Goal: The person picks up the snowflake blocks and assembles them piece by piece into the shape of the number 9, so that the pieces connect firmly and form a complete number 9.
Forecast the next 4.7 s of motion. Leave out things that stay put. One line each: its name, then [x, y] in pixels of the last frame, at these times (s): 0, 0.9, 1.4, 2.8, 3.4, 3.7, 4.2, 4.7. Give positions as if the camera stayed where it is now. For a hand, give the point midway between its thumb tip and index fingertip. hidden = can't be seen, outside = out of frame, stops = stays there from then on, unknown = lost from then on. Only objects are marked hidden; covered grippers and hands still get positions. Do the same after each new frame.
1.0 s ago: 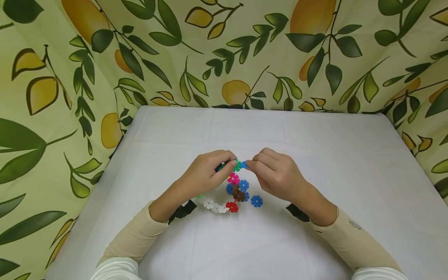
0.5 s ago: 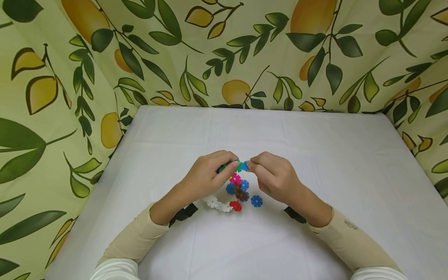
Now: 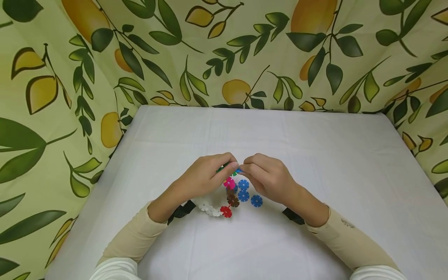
multicolored snowflake block assembly: [215, 192] [216, 188] [217, 189] [216, 198] [217, 202] [216, 204] [209, 192] [212, 186]
blue snowflake block: [239, 170] [232, 169] [233, 167] [234, 180] [231, 183] hidden hidden hidden
blue snowflake block: [257, 201] [255, 199] [251, 184] [244, 179] [239, 182] [237, 183] [225, 164] [220, 159]
left hand: [240, 170] [240, 175] [240, 174] [243, 189] [235, 194] [235, 196] [223, 173] [227, 166]
right hand: [243, 171] [258, 205] [255, 189] [248, 186] [242, 190] [240, 191] [237, 173] [230, 177]

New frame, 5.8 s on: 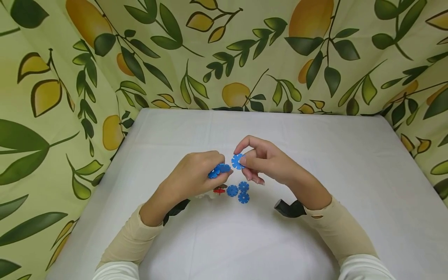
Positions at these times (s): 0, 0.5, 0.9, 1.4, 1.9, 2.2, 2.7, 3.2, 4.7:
multicolored snowflake block assembly: [216, 180] [214, 176] [213, 179] [213, 170] [209, 180] [208, 183] [205, 183] [203, 188] [202, 197]
blue snowflake block: [238, 161] [231, 168] [228, 173] [226, 165] [222, 156] [223, 161] [222, 162] [225, 168] [229, 177]
blue snowflake block: [232, 190] [232, 190] [232, 190] [232, 190] [233, 189] [234, 190] [238, 172] [240, 167] [240, 173]
left hand: [225, 174] [217, 175] [211, 177] [226, 176] [227, 162] [229, 165] [228, 169] [229, 175] [230, 186]
right hand: [242, 160] [235, 169] [230, 174] [233, 160] [232, 195] [233, 195] [237, 182] [242, 175] [244, 184]

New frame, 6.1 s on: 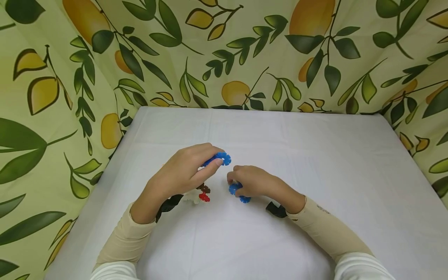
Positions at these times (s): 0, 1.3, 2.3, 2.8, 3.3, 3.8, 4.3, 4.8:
multicolored snowflake block assembly: [199, 186] [192, 192] [192, 195] [190, 199] [192, 196] [190, 192] [187, 184] [186, 183]
blue snowflake block: [234, 188] [237, 158] [233, 165] [231, 168] [228, 162] [219, 153] [206, 142] [207, 145]
left hand: [224, 163] [224, 168] [222, 174] [221, 176] [226, 166] [222, 156] [214, 145] [215, 148]
right hand: [236, 192] [237, 164] [240, 163] [239, 166] [234, 166] [244, 195] [245, 193] [248, 193]

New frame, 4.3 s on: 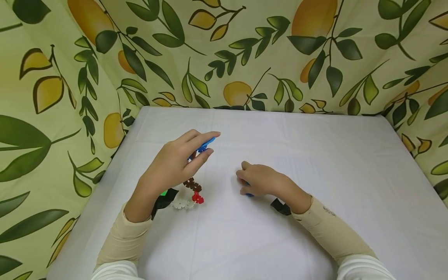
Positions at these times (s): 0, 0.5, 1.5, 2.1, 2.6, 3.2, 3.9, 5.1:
multicolored snowflake block assembly: [189, 183] [189, 183] [191, 192] [188, 198] [186, 195] stops
blue snowflake block: [209, 142] [210, 145] [226, 162] [226, 167] hidden hidden hidden hidden
blue snowflake block: [246, 185] [248, 184] [237, 161] [236, 165] [232, 165] [230, 164] [228, 160] [227, 161]
blue snowflake block: [249, 194] [253, 191] [260, 187] hidden hidden [260, 185] [243, 179] [235, 167]
left hand: [216, 145] [217, 148] [229, 165] [229, 170] [228, 168] [227, 167] stops
right hand: [247, 193] [249, 193] [239, 169] [238, 174] [233, 176] [259, 183] [248, 184] [237, 170]

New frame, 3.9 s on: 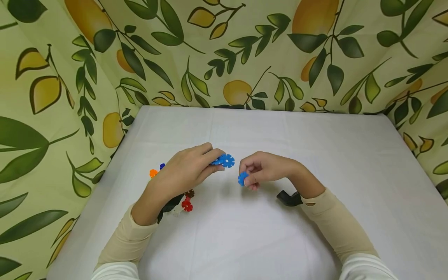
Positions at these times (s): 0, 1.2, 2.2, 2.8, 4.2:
multicolored snowflake block assembly: [186, 193] [188, 193] [203, 178] [203, 182] [240, 169]
blue snowflake block: hidden hidden [213, 164] [219, 174] [255, 177]
blue snowflake block: hidden hidden [220, 163] [226, 177] [256, 184]
blue snowflake block: hidden hidden [227, 163] [233, 179] [258, 193]
blue snowflake block: hidden hidden [234, 163] [240, 182] [256, 199]
blue snowflake block: hidden hidden [242, 164] [248, 185] hidden
blue snowflake block: [227, 160] [226, 162] [249, 164] hidden hidden
blue snowflake block: [243, 179] [234, 168] [254, 171] [257, 198] [249, 225]
left hand: [225, 165] [227, 165] [205, 164] [175, 175] [223, 213]
right hand: [248, 184] [237, 170] [254, 169] [261, 195] [260, 227]

